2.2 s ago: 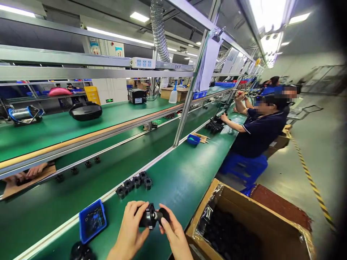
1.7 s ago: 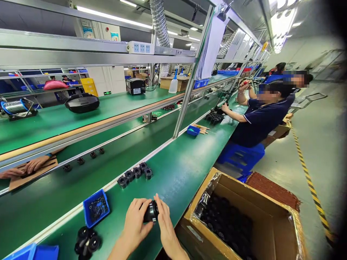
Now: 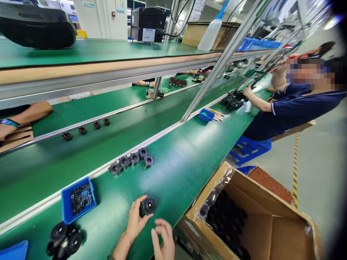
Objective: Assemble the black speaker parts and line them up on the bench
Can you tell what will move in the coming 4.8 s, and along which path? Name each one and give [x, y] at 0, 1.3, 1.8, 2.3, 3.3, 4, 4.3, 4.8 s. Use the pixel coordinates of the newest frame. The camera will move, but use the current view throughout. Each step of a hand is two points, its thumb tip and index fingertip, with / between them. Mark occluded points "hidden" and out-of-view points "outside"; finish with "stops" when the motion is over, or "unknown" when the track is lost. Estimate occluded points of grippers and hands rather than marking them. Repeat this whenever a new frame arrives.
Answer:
black speaker housing: [147, 207] [180, 156] stops
black speaker housing: [115, 169] [115, 169] [115, 169] [115, 169] [115, 169] [115, 169] [115, 173] [129, 206]
black flanged cylindrical core: [150, 205] [181, 154] stops
black flanged cylindrical core: hidden [92, 234] [114, 231] [149, 227] [128, 218] [134, 210] [139, 200] [142, 208]
small washer: hidden hidden hidden [134, 208] [121, 214] hidden hidden hidden
left hand: [152, 214]/[146, 199] [89, 208]/[94, 200] unknown
right hand: [150, 229]/[150, 223] [94, 231]/[97, 228] unknown

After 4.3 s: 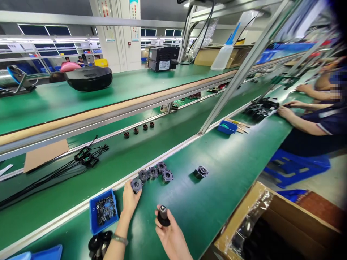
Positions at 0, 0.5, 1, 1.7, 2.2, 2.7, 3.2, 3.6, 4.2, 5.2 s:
black speaker housing: [137, 186] [154, 219] [164, 223] [163, 224] [162, 222] [162, 221] [172, 216] [196, 178] [193, 176] [193, 176]
black flanged cylindrical core: [164, 216] [164, 219] [164, 219] [163, 222] [163, 220] [163, 218] [173, 214] [197, 176] [194, 174] [194, 174]
black flanged cylindrical core: hidden hidden hidden hidden hidden hidden hidden hidden [104, 255] [153, 242]
left hand: [140, 190]/[136, 181] [146, 223]/[159, 208] [167, 230]/[165, 215] [164, 223]/[163, 218] unknown
right hand: [168, 209]/[160, 206] [168, 219]/[165, 208] [174, 225]/[169, 210] [172, 225]/[169, 217] unknown

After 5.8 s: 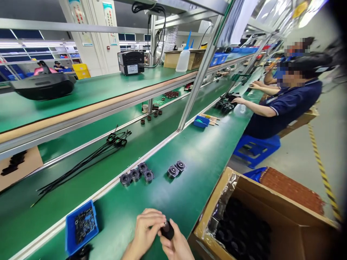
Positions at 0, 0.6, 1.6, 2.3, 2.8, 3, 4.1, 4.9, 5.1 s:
black speaker housing: [149, 176] [153, 197] [145, 231] [146, 237] [145, 234] [145, 232] [166, 179] stops
black flanged cylindrical core: [168, 230] [173, 213] [147, 229] [147, 236] [147, 232] [147, 230] [166, 178] stops
black flanged cylindrical core: hidden hidden hidden hidden hidden hidden outside [126, 253] [121, 247]
bunch of black cylindrical cores: [80, 255] [80, 255] [80, 255] [80, 255] [80, 255] [80, 255] outside outside outside
left hand: [164, 224]/[168, 225] [151, 200]/[155, 188] [150, 243]/[142, 224] [140, 231]/[144, 225] [146, 245]/[143, 229] [146, 245]/[142, 229] outside [83, 227]/[90, 223] [105, 233]/[106, 230]
right hand: [167, 217]/[161, 227] [181, 207]/[171, 201] [146, 234]/[147, 219] [151, 231]/[147, 225] outside/[144, 245] unknown

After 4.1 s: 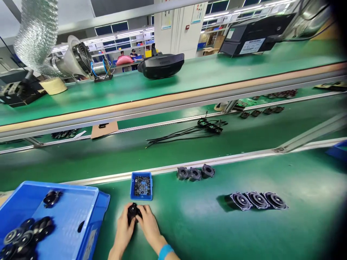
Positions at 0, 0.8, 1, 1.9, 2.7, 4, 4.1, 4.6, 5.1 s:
black speaker housing: [208, 171] [208, 171] [208, 171] [208, 171] [208, 171] [202, 235] [201, 234] [202, 237] [202, 244]
black flanged cylindrical core: [138, 212] [179, 235] [181, 227] [215, 237] [244, 229] [222, 248] [215, 243] [209, 241] [209, 245]
bunch of black cylindrical cores: [132, 212] [119, 194] stops
left hand: [133, 216]/[133, 204] [141, 186]/[145, 187] [161, 203]/[161, 202] [212, 232]/[218, 229] [242, 220]/[249, 220] [210, 249]/[218, 233] [212, 250]/[215, 233] [204, 234]/[202, 225] [207, 234]/[203, 229]
right hand: [140, 218]/[134, 206] [183, 232]/[179, 226] [186, 231]/[183, 221] [220, 232]/[208, 229] [251, 223]/[235, 223] [227, 253]/[223, 235] [225, 251]/[217, 232] [221, 246]/[216, 233] [222, 247]/[210, 232]

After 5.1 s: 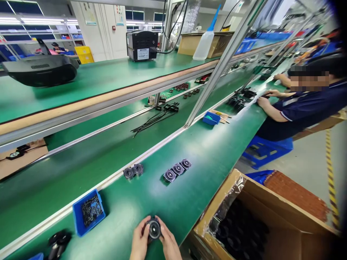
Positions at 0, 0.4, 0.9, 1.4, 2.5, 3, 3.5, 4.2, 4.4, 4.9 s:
black speaker housing: [154, 229] [153, 227] [152, 228] [152, 227] [149, 232] [139, 229] [128, 230] [111, 232] [108, 235] [108, 235]
black flanged cylindrical core: [155, 229] [155, 227] [153, 227] [153, 227] [153, 230] [165, 213] [153, 226] [157, 226] [157, 226] [151, 225]
small washer: hidden hidden hidden hidden hidden hidden hidden [133, 213] [133, 213] [144, 229]
left hand: [150, 222]/[151, 216] [150, 222]/[151, 217] [155, 238]/[149, 215] [151, 230]/[148, 216] [154, 237]/[148, 215] [143, 238]/[138, 217] [127, 209]/[131, 203] [110, 239]/[114, 217] [126, 223]/[130, 209] [143, 228]/[144, 225]
right hand: [161, 224]/[155, 216] [160, 224]/[155, 217] [160, 225]/[154, 216] [158, 222]/[155, 215] [155, 233]/[149, 218] [170, 211]/[166, 210] [156, 218]/[151, 221] [160, 219]/[154, 219] [160, 219]/[155, 219] [158, 220]/[152, 213]

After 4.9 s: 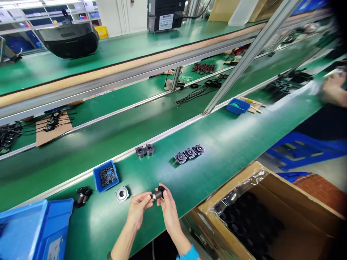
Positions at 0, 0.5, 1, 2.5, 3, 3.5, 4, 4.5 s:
black speaker housing: [123, 194] [123, 194] [135, 199] hidden hidden [162, 189] [159, 192] [163, 179]
black flanged cylindrical core: [158, 194] [148, 204] [147, 198] hidden hidden [162, 189] [161, 191] [163, 178]
left hand: [151, 194]/[152, 193] [143, 209]/[146, 203] [134, 202]/[133, 191] unknown
right hand: [165, 190]/[159, 185] [151, 198]/[145, 200] [152, 196]/[148, 193] unknown

